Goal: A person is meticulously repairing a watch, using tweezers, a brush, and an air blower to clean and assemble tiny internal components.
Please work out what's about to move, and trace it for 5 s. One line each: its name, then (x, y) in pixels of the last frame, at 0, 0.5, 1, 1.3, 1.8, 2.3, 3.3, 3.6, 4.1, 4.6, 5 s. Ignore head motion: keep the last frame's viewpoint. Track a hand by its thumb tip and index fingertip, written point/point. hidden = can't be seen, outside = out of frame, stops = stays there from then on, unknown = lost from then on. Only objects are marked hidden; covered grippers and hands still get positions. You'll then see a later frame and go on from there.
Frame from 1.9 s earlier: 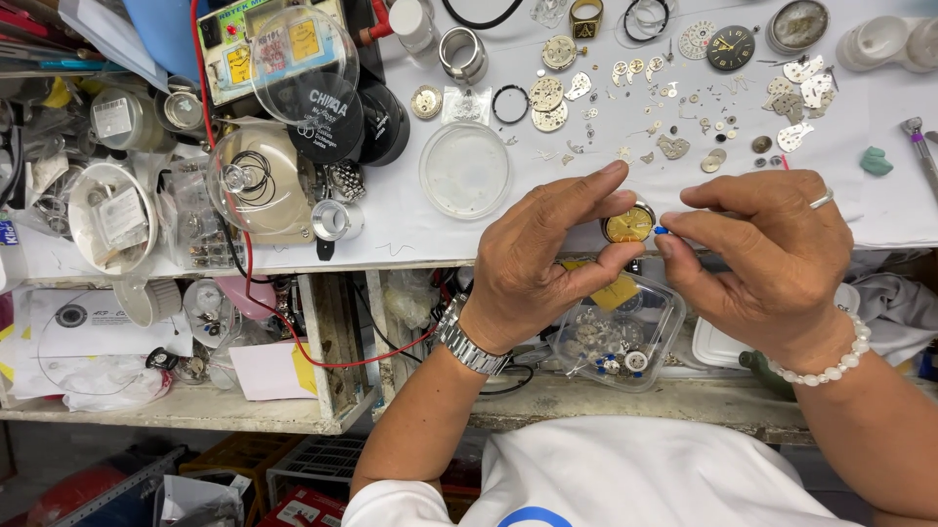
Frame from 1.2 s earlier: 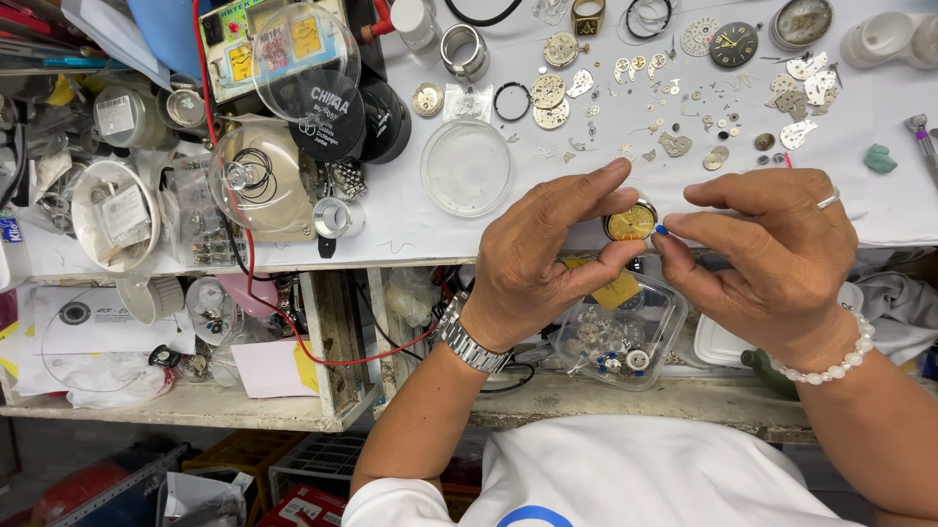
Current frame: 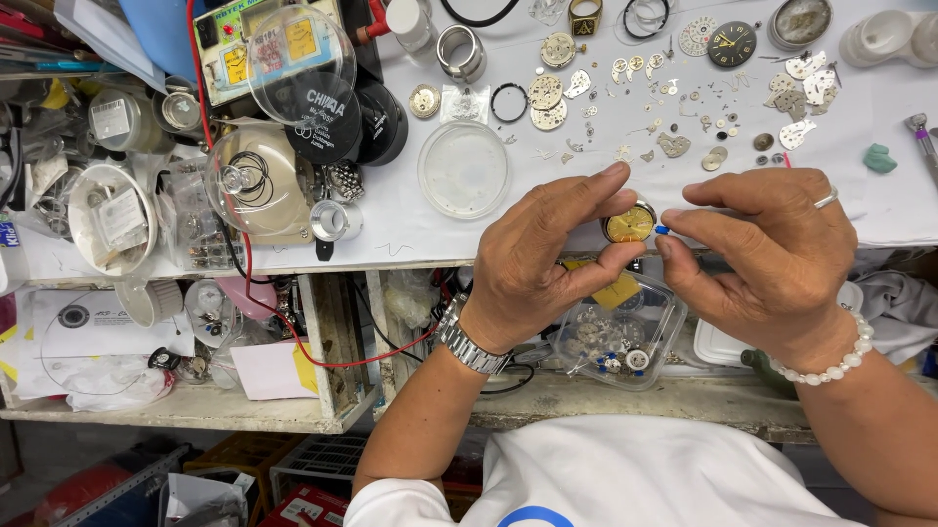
left hand: (646, 236)/(615, 177) (644, 236)/(613, 177) (644, 236)/(613, 178) (645, 236)/(615, 177) (645, 234)/(617, 180) (643, 236)/(616, 178) (647, 226)/(623, 139) (632, 229)/(669, 152) (617, 220)/(620, 220) (618, 206)/(610, 221) (609, 210)/(605, 231)
right hand: (665, 234)/(674, 217) (662, 236)/(670, 215) (662, 227)/(674, 221) (661, 233)/(676, 218) (664, 233)/(671, 218) (663, 227)/(672, 221) (672, 213)/(680, 197) (674, 208)/(677, 201) (672, 213)/(676, 209) (673, 216)/(681, 216) (674, 216)/(682, 216)

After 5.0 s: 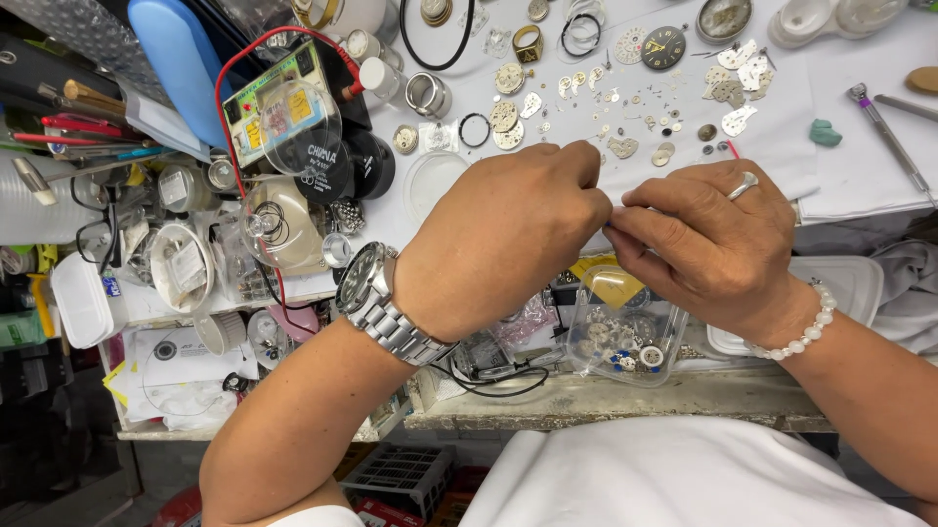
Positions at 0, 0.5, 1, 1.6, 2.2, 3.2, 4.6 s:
gold watch dial: (586, 222) (585, 219) (497, 189) (505, 195) (505, 195) (504, 194) (781, 130)
left hand: (559, 214)/(552, 233) (573, 217)/(584, 206) (484, 191)/(520, 124) (546, 213)/(504, 119) (502, 218)/(497, 116) (507, 219)/(507, 95) (620, 255)/(541, 161)
right hand: (614, 212)/(620, 211) (615, 207)/(619, 213) (608, 218)/(620, 214) (619, 220)/(627, 208) (619, 226)/(630, 202) (633, 228)/(643, 214) (709, 251)/(719, 236)

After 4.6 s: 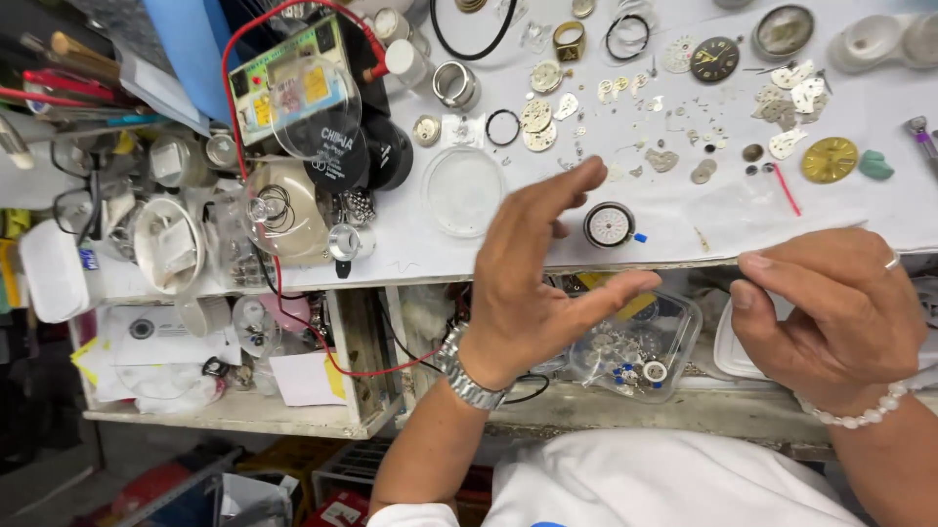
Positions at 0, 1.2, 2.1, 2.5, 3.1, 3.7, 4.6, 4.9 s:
gold watch dial: (830, 160) (830, 160) (830, 160) (830, 160) (830, 160) (830, 160) (829, 166) (804, 166)
watch movement with black rim and blue stem: (608, 224) (602, 258) (601, 255) (600, 255) (594, 258) (594, 258) (601, 236) (601, 238)
left hand: (657, 279)/(588, 174) (629, 279)/(571, 231) (627, 271)/(578, 230) (624, 268)/(575, 231) (621, 271)/(575, 231) (618, 274)/(579, 234) (637, 275)/(558, 160) (630, 263)/(569, 169)
right hand: (744, 280)/(757, 265) (671, 250)/(677, 252) (641, 251)/(642, 237) (644, 247)/(643, 244) (642, 260)/(646, 240) (643, 254)/(645, 243) (833, 192)/(857, 98) (696, 256)/(723, 226)

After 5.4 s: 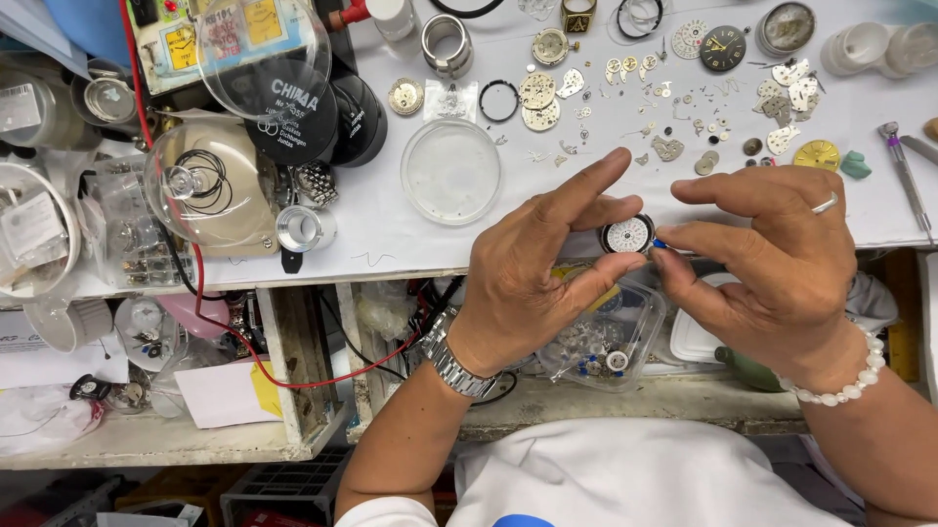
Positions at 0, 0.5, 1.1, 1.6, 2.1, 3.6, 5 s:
gold watch dial: (816, 158) (816, 158) (816, 158) (816, 158) (818, 162) (641, 208) (641, 200)
left hand: (644, 260)/(612, 170) (645, 262)/(622, 191) (645, 264)/(623, 196) (650, 249)/(618, 172) (656, 268)/(590, 156) (645, 244)/(578, 126) (636, 239)/(577, 129)
right hand: (661, 240)/(668, 237) (664, 246)/(670, 243) (662, 246)/(671, 243) (819, 197)/(885, 98) (805, 188)/(843, 95) (663, 239)/(676, 218) (660, 229)/(675, 223)

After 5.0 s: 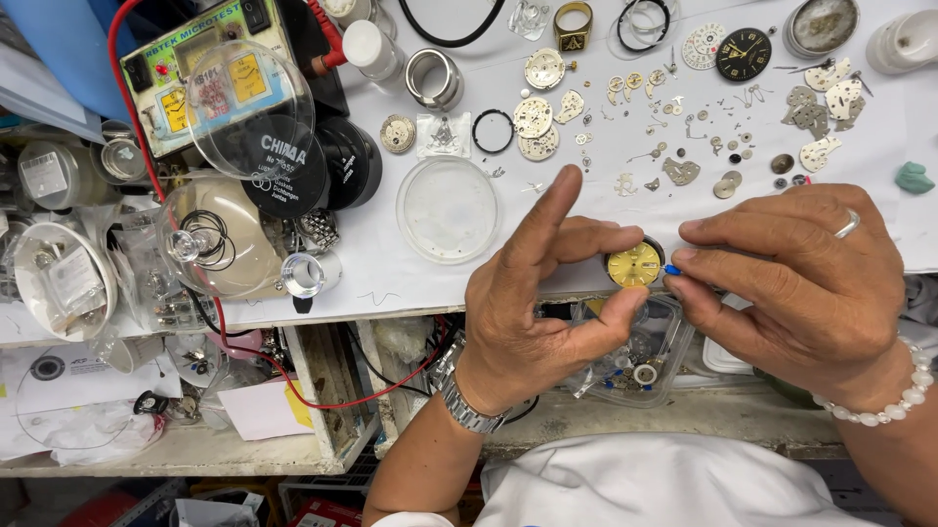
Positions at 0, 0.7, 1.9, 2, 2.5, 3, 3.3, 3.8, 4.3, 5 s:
gold watch dial: (633, 263) (642, 264) (644, 263) (659, 261) (663, 259) (652, 259) (672, 259) (673, 260) (670, 261) (665, 262)
watch movement with black rim and blue stem: (636, 261) (636, 261) (645, 258) (646, 259) (645, 260) (651, 260) (661, 260) (664, 261) (654, 260) (646, 261)
left hand: (641, 282)/(563, 180) (648, 282)/(567, 184) (642, 283)/(542, 178) (655, 281)/(563, 180) (658, 277)/(576, 179) (643, 283)/(525, 161) (658, 283)/(570, 174) (655, 285)/(576, 178) stops
right hand: (671, 265)/(688, 259) (672, 267)/(685, 258) (679, 269)/(695, 259) (679, 269)/(695, 259) (681, 268)/(697, 260) (683, 273)/(698, 258) (694, 273)/(706, 260) (696, 270)/(712, 257) (687, 270)/(702, 262) (679, 270)/(699, 263)

